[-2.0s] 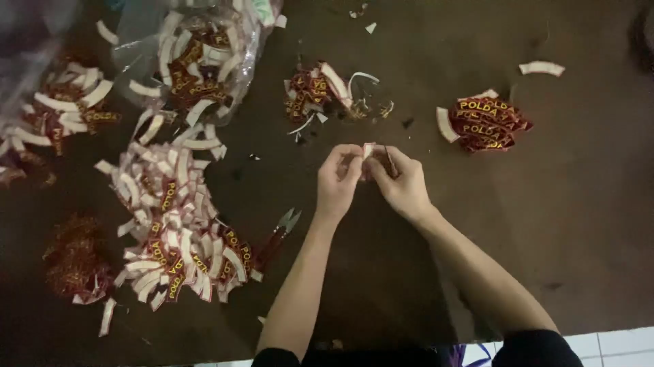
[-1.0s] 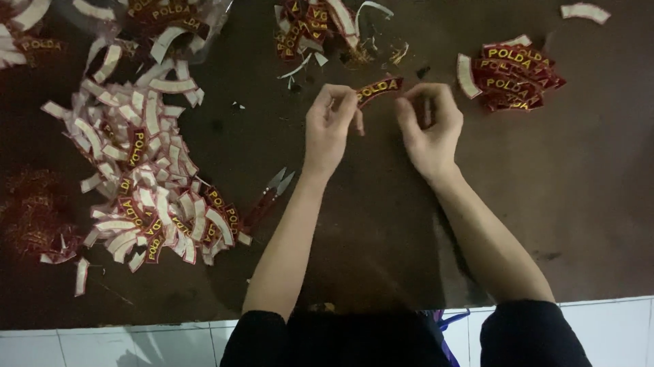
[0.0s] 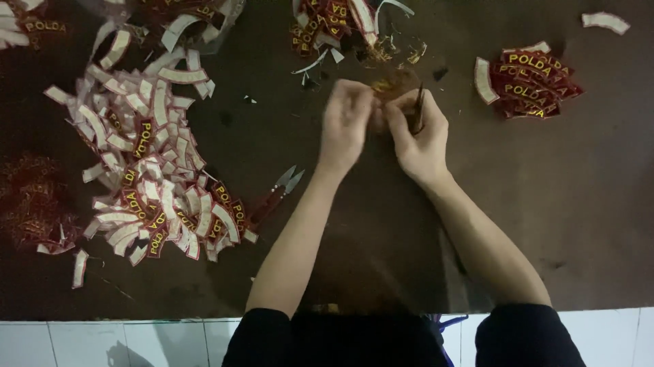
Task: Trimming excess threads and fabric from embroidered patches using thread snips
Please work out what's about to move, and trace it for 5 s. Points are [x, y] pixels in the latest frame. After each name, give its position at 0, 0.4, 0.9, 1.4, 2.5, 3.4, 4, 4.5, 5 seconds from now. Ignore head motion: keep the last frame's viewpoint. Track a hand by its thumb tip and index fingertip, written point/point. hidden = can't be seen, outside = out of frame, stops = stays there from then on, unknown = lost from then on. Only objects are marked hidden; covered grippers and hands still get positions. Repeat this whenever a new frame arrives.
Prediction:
maroon POLDA embroidered patch: [388, 86] [377, 76] [383, 82] [385, 80] [387, 83] [386, 75] [385, 79] [385, 83] [380, 77]
dark-handled thread snips: [418, 108] [393, 99] [391, 101] [399, 102] [388, 105] [391, 101] [389, 106] [385, 104] [397, 100]
left hand: [371, 93]/[373, 94] [352, 84]/[355, 82] [361, 87]/[368, 89] [359, 90]/[369, 93] [363, 87]/[370, 93] [362, 90]/[368, 87] [364, 90]/[370, 90] stops
right hand: [394, 105]/[391, 110] [381, 105]/[397, 88] [378, 110]/[395, 93] [390, 106]/[395, 100] [380, 108]/[388, 101] [381, 106]/[393, 97] [380, 109]/[387, 102] [375, 110]/[388, 103] [389, 104]/[396, 96]

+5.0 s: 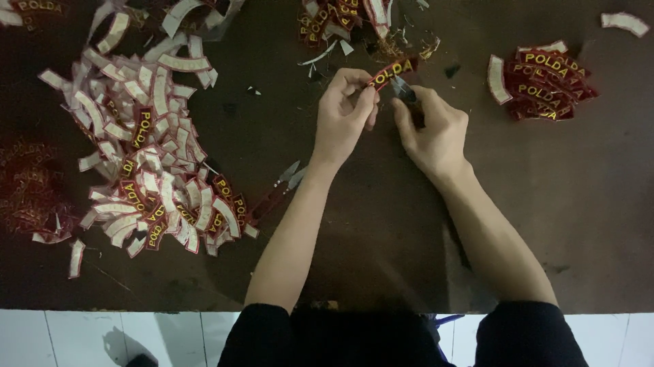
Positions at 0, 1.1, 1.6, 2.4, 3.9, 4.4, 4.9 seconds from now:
maroon POLDA embroidered patch: [391, 72] [390, 78] [389, 81] [391, 81] [391, 92] [384, 104] [384, 80]
dark-handled thread snips: [408, 97] [400, 99] [400, 103] [398, 101] [421, 102] [422, 104] [413, 95]
left hand: [373, 91]/[377, 84] [374, 85]/[377, 83] [373, 88]/[379, 84] [375, 87]/[384, 88] [390, 98]/[398, 88] [397, 106]/[397, 101] [373, 86]/[381, 80]
right hand: [399, 101]/[407, 93] [392, 106]/[404, 93] [390, 103]/[404, 98] [390, 108]/[398, 95] [409, 95]/[412, 85] [416, 97]/[417, 99] [401, 103]/[415, 90]

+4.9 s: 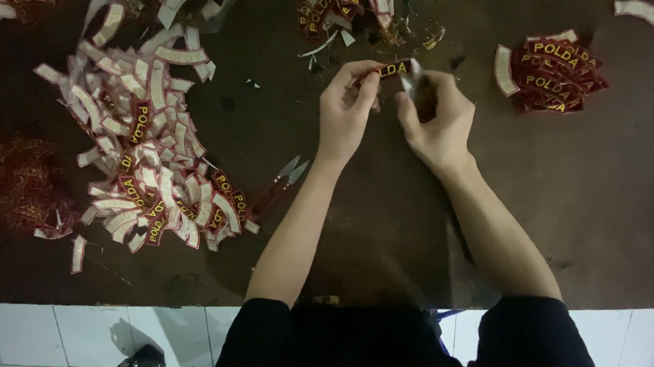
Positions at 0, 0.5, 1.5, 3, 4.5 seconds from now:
maroon POLDA embroidered patch: [386, 70] [391, 75] [389, 72] [392, 69] [390, 89]
dark-handled thread snips: [417, 87] [408, 92] [403, 95] [405, 94] [433, 97]
left hand: [375, 77]/[383, 71] [381, 80]/[391, 78] [373, 77]/[385, 82] [381, 83]/[384, 83] [395, 94]/[403, 85]
right hand: [404, 94]/[418, 81] [399, 95]/[403, 93] [395, 96]/[404, 93] [394, 96]/[407, 87] [409, 86]/[408, 84]

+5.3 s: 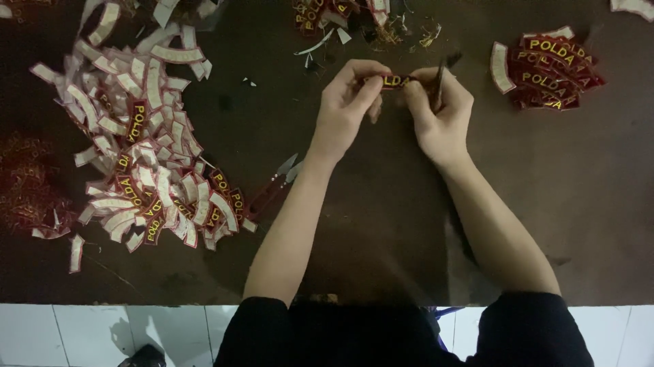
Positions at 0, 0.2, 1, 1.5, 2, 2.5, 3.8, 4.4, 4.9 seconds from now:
maroon POLDA embroidered patch: [389, 81] [385, 87] [385, 83] [374, 68] [373, 70] [373, 69] [380, 87] [369, 69] [371, 74]
dark-handled thread snips: [438, 88] [434, 92] [429, 94] [403, 84] [401, 86] [396, 89] [420, 95] [408, 91] [405, 90]
left hand: [381, 79]/[389, 76] [396, 94]/[397, 88] [388, 86]/[393, 85] [370, 73]/[379, 67] [372, 75]/[378, 82] [369, 74]/[378, 78] [392, 89]/[400, 82] [366, 70]/[375, 92] [366, 74]/[382, 85]
right hand: [411, 81]/[408, 84] [411, 83]/[410, 90] [410, 83]/[412, 89] [392, 93]/[408, 78] [392, 94]/[407, 80] [390, 99]/[398, 82] [407, 89]/[412, 91] [392, 93]/[407, 85] [392, 91]/[399, 89]

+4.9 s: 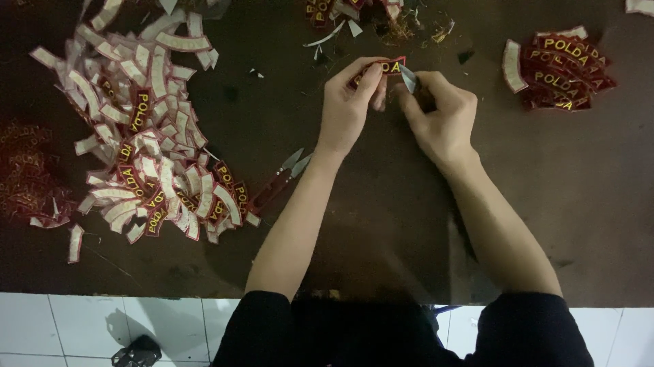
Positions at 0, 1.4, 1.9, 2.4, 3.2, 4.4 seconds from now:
maroon POLDA embroidered patch: [383, 67] [386, 75] [400, 63] [400, 71] [394, 65] [391, 89]
dark-handled thread snips: [415, 86] [439, 96] [448, 86] [449, 86] [461, 80] [423, 94]
left hand: [379, 67]/[394, 79] [394, 74]/[384, 90] [347, 62]/[346, 31] [393, 75]/[393, 79] [381, 69]/[380, 74] [385, 71]/[392, 70]
right hand: [402, 87]/[409, 84] [417, 81]/[420, 86] [430, 73]/[430, 82] [422, 72]/[423, 85] [435, 66]/[445, 47] [407, 99]/[412, 88]

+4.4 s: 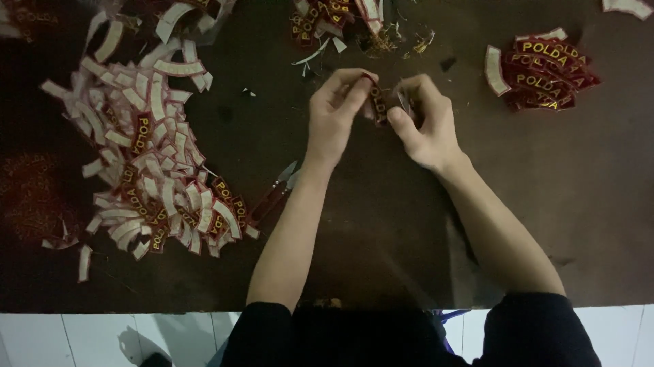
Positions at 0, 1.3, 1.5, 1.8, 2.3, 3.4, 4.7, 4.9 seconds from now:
maroon POLDA embroidered patch: [376, 101] [380, 111] [381, 112] [385, 98] [392, 86] [565, 75] stops
dark-handled thread snips: [408, 104] [396, 101] [397, 101] [411, 101] [434, 89] [408, 112] [442, 99] [431, 102]
maroon POLDA patch with white backing: [179, 68] [179, 68] [179, 68] [179, 68] [179, 68] [171, 71] [390, 104] [379, 111]
left hand: [369, 85]/[375, 84] [378, 93]/[386, 90] [380, 90]/[385, 90] [373, 86]/[372, 79] [375, 83]/[378, 84] [180, 79]/[180, 47] [376, 107]/[379, 109] [394, 113]/[387, 108]
right hand: [392, 111]/[398, 99] [383, 106]/[397, 120] [386, 103]/[399, 123] [385, 110]/[395, 101] [414, 83]/[411, 97] [405, 119]/[409, 92] [410, 100]/[407, 101] [402, 102]/[402, 105]

